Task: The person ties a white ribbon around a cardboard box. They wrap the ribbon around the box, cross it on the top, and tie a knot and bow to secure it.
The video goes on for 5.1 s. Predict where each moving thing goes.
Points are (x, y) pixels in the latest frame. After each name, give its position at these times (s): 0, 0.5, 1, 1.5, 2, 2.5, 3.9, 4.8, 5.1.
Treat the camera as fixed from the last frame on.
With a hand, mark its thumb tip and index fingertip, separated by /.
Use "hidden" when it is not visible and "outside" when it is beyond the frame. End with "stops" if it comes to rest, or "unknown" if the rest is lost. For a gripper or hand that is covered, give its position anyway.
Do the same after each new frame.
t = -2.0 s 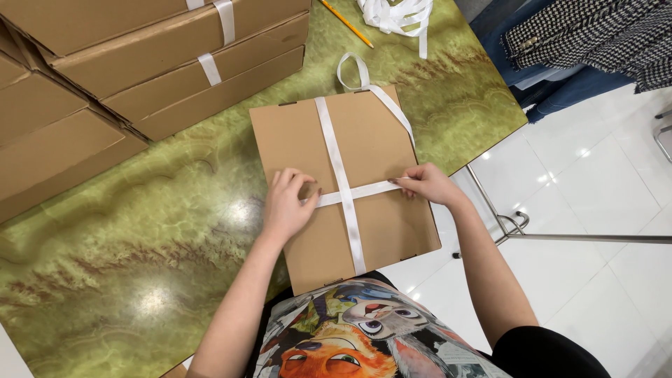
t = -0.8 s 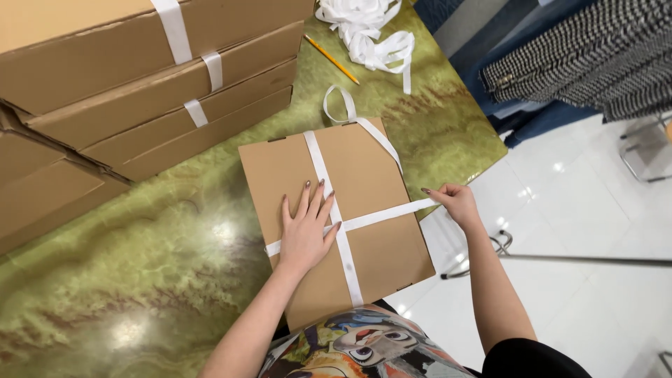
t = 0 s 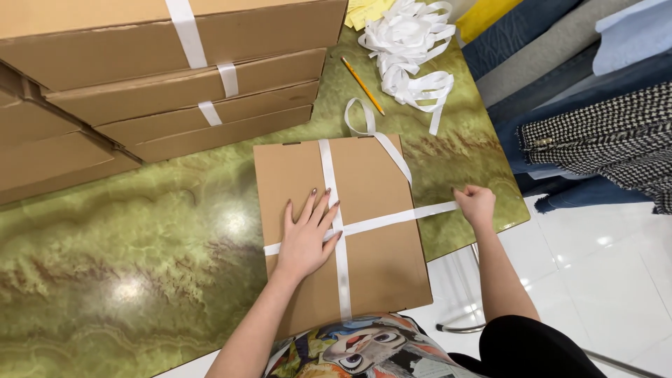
white ribbon: (340, 231) (341, 230) (340, 231) (340, 233) (329, 243) (332, 247) (339, 238) stops
left hand: (341, 232)/(339, 203) (342, 231)/(340, 202) (340, 232)/(338, 204) (339, 234)/(337, 205) (315, 185)/(317, 150) (336, 210)/(328, 227) (339, 222)/(339, 226) (330, 224)/(331, 228) (329, 226)/(330, 228)
right hand: (456, 191)/(461, 199) (385, 130)/(393, 133) (366, 124)/(367, 125) (390, 101)/(390, 110) (354, 190)/(350, 198) (366, 206)/(368, 213) (353, 223)/(338, 212) (370, 224)/(367, 226) (361, 226)/(358, 227)

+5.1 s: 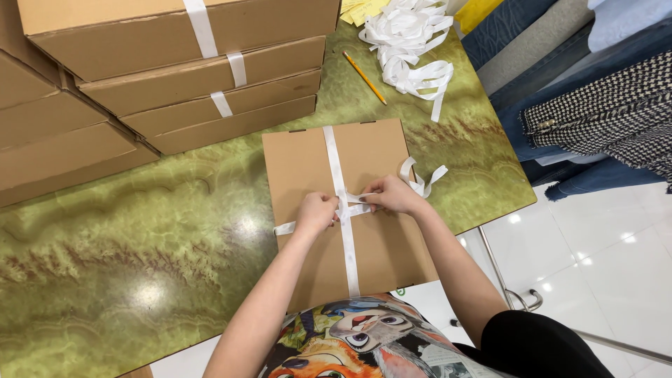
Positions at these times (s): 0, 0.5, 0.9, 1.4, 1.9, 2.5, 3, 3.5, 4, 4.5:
right hand: (365, 201)/(362, 202) (350, 199)/(344, 201) (342, 196)/(337, 196) (351, 188)/(348, 191) (338, 182)/(333, 192) (334, 178)/(328, 186) (342, 186)/(329, 181) (353, 195)/(341, 186) (347, 197)/(342, 190) (348, 185)/(337, 181)

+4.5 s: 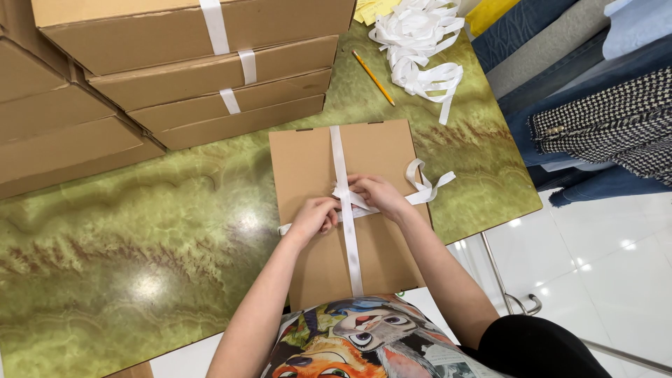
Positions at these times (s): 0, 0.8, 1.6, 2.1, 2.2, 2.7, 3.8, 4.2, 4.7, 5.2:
left hand: (338, 206)/(344, 205) (334, 193)/(338, 198) (244, 196)/(251, 202) (186, 222)/(193, 225) (176, 225)/(183, 229) (171, 226)/(178, 230) (176, 225)/(182, 230) (175, 230)/(180, 234) stops
right hand: (355, 186)/(344, 182) (347, 178)/(341, 177) (378, 174)/(372, 168) (396, 176)/(392, 172) (394, 179)/(390, 175) (373, 193)/(372, 185) (428, 187)/(428, 197) (453, 186)/(453, 192) (462, 197)/(461, 203) (480, 190)/(477, 198)

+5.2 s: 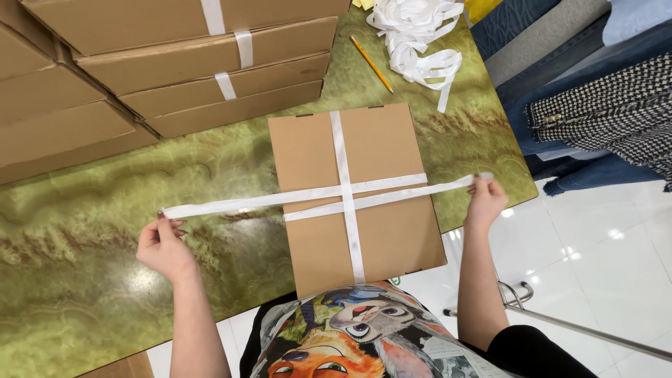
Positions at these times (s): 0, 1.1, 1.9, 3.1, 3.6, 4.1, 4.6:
white ribbon: (348, 196) (338, 198) (330, 197) (345, 181) (343, 180) (342, 179) (338, 174)
left hand: (164, 216)/(172, 223) (164, 224)/(173, 230) (317, 118)/(318, 120) (331, 181)/(331, 181) (323, 181)/(322, 187) (331, 173)/(324, 182) (339, 155)/(332, 178)
right hand: (477, 178)/(474, 185) (270, 164)/(278, 163) (307, 165)/(318, 183) (343, 154)/(338, 157) (343, 145)/(338, 150) (337, 147)/(333, 155) (335, 137)/(330, 145)

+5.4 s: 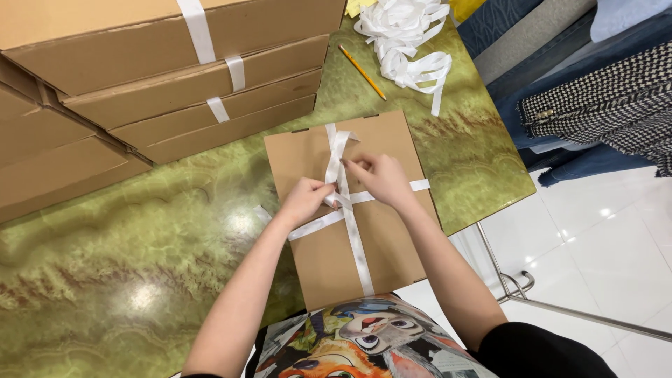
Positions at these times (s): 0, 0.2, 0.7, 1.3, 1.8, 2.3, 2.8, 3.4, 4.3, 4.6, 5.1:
left hand: (341, 188)/(337, 203) (340, 184)/(337, 203) (334, 194)/(333, 210) (341, 202)/(338, 210) (334, 200)/(335, 199) (331, 203)/(324, 211) (300, 208)/(293, 214) (313, 194)/(304, 208) (355, 202)/(348, 196) (352, 190)/(355, 204) (352, 181)/(350, 206)
right hand: (346, 167)/(347, 170) (354, 205)/(347, 205) (347, 218)/(339, 194) (342, 207)/(344, 213) (378, 198)/(382, 207) (404, 194)/(412, 202) (443, 193)/(448, 195) (374, 187)/(372, 168) (345, 192)/(342, 191) (371, 188)/(367, 175) (379, 206)/(381, 193)

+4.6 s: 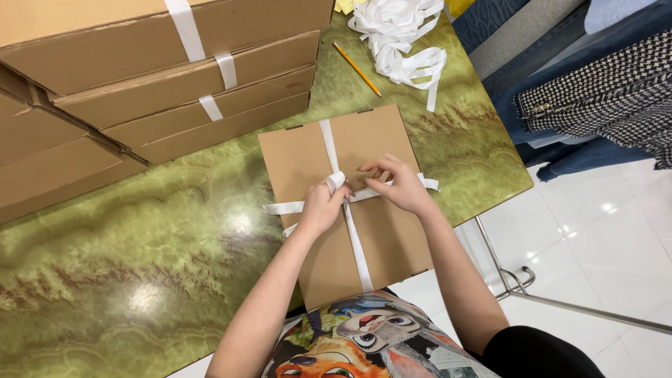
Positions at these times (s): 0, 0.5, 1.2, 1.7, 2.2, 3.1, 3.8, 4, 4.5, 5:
left hand: (346, 186)/(349, 201) (345, 178)/(344, 203) (343, 180)/(344, 202) (350, 185)/(359, 195) (353, 188)/(361, 200) (337, 180)/(353, 187) (335, 176)/(345, 165) (328, 173)/(342, 182) (319, 171)/(318, 190) (324, 176)/(329, 183)
right hand: (364, 184)/(360, 171) (374, 202)/(375, 189) (373, 205)/(375, 196) (372, 196)/(374, 199) (362, 183)/(360, 180) (347, 162)/(345, 180) (345, 187)/(348, 192) (353, 178)/(353, 187) (359, 181)/(359, 197) (357, 182)/(357, 199)

